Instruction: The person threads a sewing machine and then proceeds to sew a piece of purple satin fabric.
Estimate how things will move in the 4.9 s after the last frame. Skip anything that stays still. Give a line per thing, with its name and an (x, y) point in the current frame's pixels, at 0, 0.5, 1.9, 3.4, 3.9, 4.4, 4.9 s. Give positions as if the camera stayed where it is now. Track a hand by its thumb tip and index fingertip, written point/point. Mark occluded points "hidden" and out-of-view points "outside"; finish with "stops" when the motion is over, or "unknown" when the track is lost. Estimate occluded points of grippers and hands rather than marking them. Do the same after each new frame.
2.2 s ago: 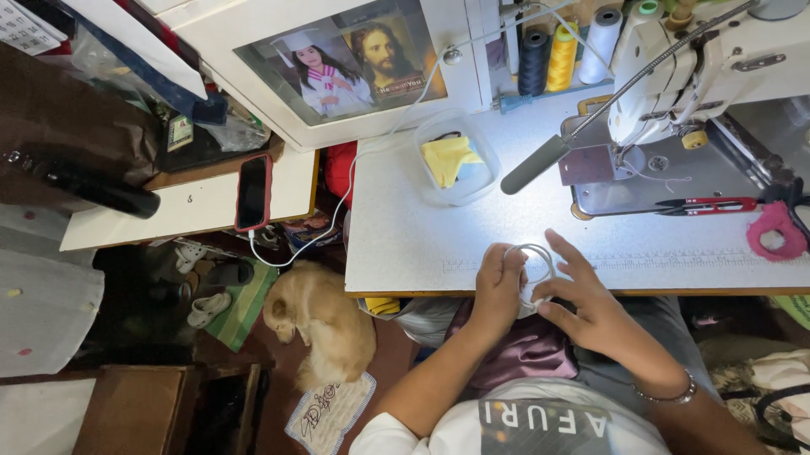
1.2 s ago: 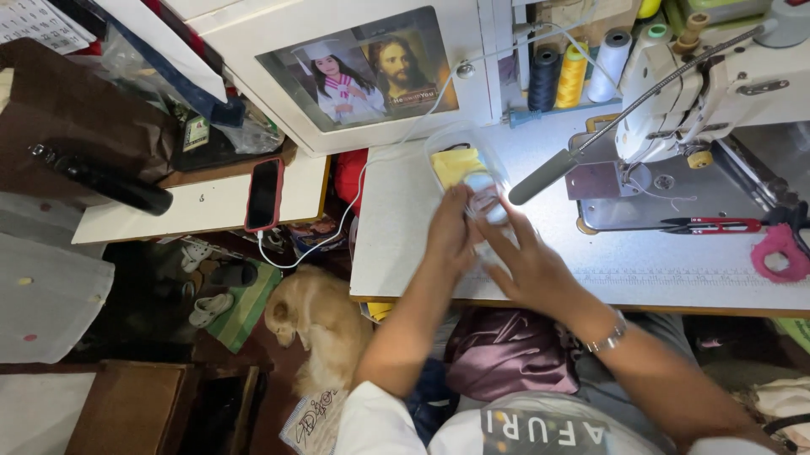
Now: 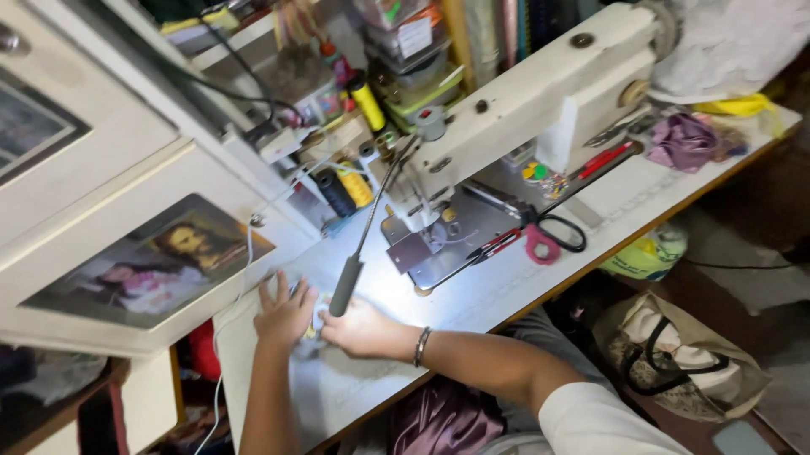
clear plastic container with yellow cloth: (313, 329) (435, 379) (792, 111) hidden hidden hidden hidden
large purple satin fabric: (443, 423) (443, 423) (443, 423) (443, 423) (452, 428) outside outside
left hand: (314, 289)/(304, 280) (418, 438)/(413, 387) (438, 361)/(430, 338) (426, 366)/(422, 349) (445, 452)/(406, 412) outside outside
right hand: (328, 331)/(330, 330) (494, 406)/(505, 399) (766, 154)/(772, 157) (674, 211)/(660, 204) (500, 396)/(493, 387) outside/(451, 448) (359, 263)/(342, 253)

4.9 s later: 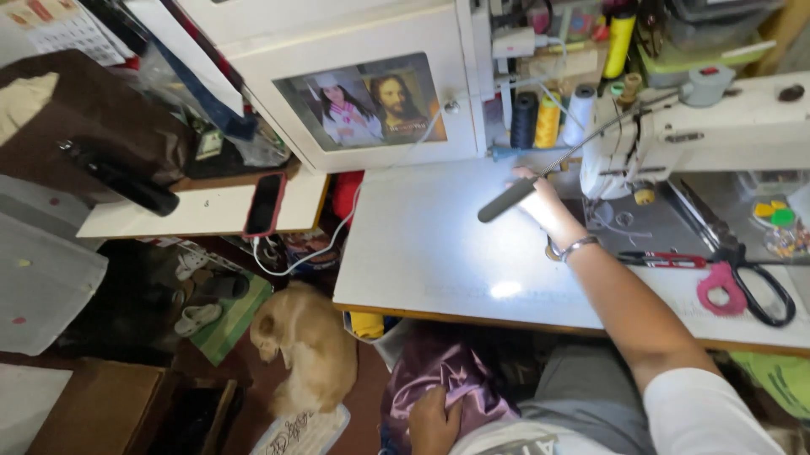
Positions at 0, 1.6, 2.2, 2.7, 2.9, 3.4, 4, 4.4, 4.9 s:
large purple satin fabric: (449, 385) hidden hidden (452, 370) (461, 373) (466, 378) (425, 247) (441, 250) (444, 232)
small thin sewing tool: hidden hidden hidden hidden (498, 245) (493, 260) (482, 288) hidden hidden
right hand: (516, 190)/(506, 173) (536, 77)/(539, 66) (530, 70)/(523, 60) (530, 124)/(517, 121) (507, 257)/(495, 245) (533, 419)/(520, 352) (455, 288)/(458, 273) (514, 189)/(484, 187) (494, 221)/(508, 186)

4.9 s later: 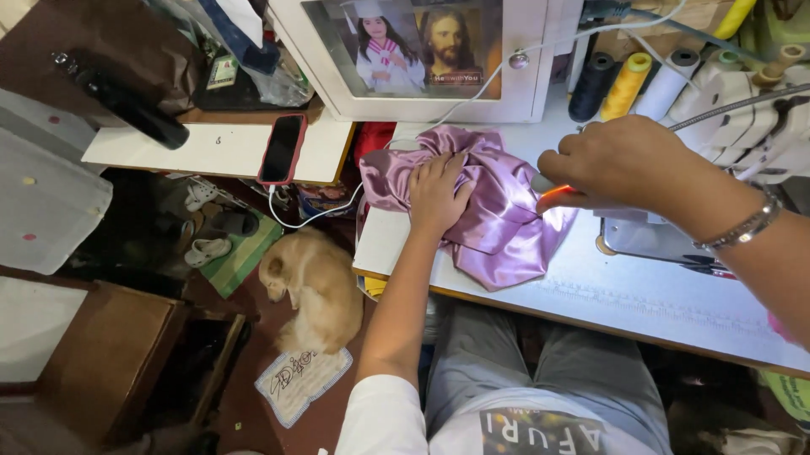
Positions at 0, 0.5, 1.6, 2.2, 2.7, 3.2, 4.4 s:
large purple satin fabric: (481, 209) (474, 206) (494, 233) (535, 226) (524, 227) (534, 245) (515, 250)
gray gooseneck lamp: (559, 174) (577, 164) stops
left hand: (470, 181)/(463, 155) (379, 198)/(375, 184) (421, 196)/(395, 183) (513, 263)/(501, 220) (469, 197)/(469, 192) (468, 200)/(443, 164) (529, 280)/(517, 257)
right hand: (550, 209)/(572, 170) (511, 256)/(504, 217) (561, 272)/(557, 244) (570, 153)/(589, 125) (557, 328)/(543, 290) (614, 271)/(607, 267) (555, 277)/(547, 265)

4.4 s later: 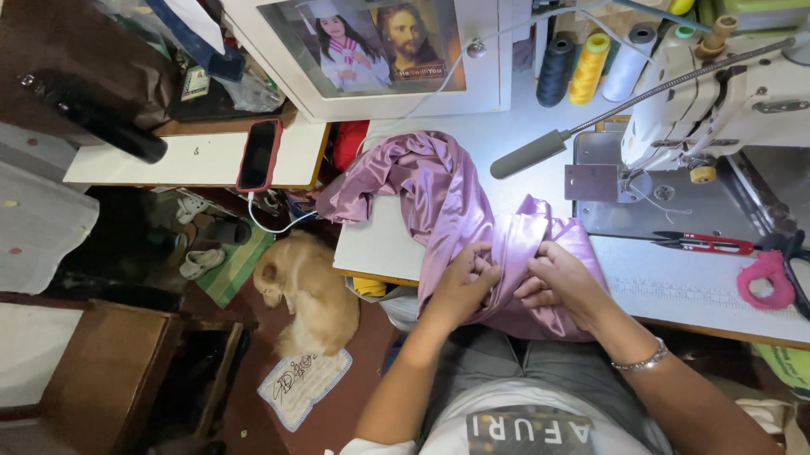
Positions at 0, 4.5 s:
large purple satin fabric: (487, 240) (566, 264)
left hand: (500, 270)/(490, 247) (379, 135)/(381, 139)
right hand: (528, 265)/(522, 253) outside

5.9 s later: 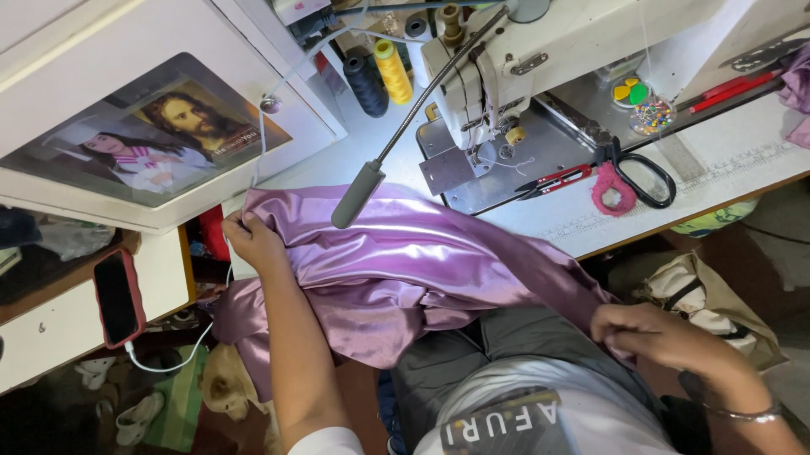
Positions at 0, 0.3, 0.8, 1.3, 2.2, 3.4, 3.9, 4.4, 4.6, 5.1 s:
large purple satin fabric: (399, 263) (398, 265) (394, 268) (396, 268) (390, 269) (461, 298) (486, 317) (527, 376) (505, 344) (511, 348)
left hand: (244, 217)/(246, 216) (238, 220)/(242, 220) (240, 221)/(244, 220) (244, 218)/(245, 219) (251, 222)/(245, 220) (301, 334)/(297, 330) (254, 426)/(252, 410) (360, 386)/(364, 368) (445, 354)/(448, 322) (507, 338)/(518, 309)
right hand: (607, 342)/(602, 347) (585, 332)/(593, 343) (588, 335)/(592, 342) (577, 350)/(563, 335) (477, 369)/(462, 363) (642, 238)/(646, 230) unknown

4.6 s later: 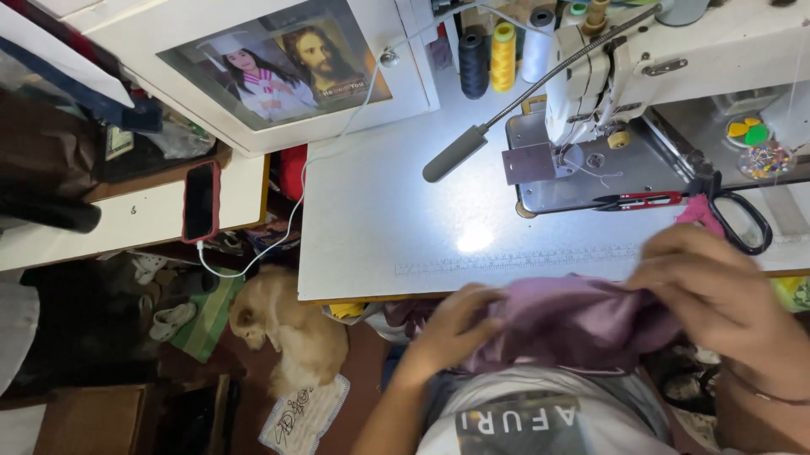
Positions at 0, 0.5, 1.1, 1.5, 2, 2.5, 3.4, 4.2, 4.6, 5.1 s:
large purple satin fabric: (563, 326) (565, 334) (545, 326) (551, 324) (577, 338) (504, 300) (476, 267) (478, 269) (481, 265) (484, 258)
left hand: (499, 321)/(505, 297) (560, 328)/(578, 305) (502, 294)/(500, 301) (504, 339)/(502, 344) (453, 320)/(466, 306) (367, 271)/(356, 244) (393, 229)/(394, 203) (478, 217)/(477, 211) (489, 205)/(487, 200) (488, 196)/(488, 195)
right hand: (661, 279)/(635, 285) (617, 285)/(602, 295) (585, 299)/(605, 265) (620, 280)/(602, 260) (674, 301)/(638, 282) (653, 264)/(610, 230) (530, 228)/(521, 200) (494, 229)/(493, 211) (497, 220)/(501, 217) (505, 197)/(501, 191)

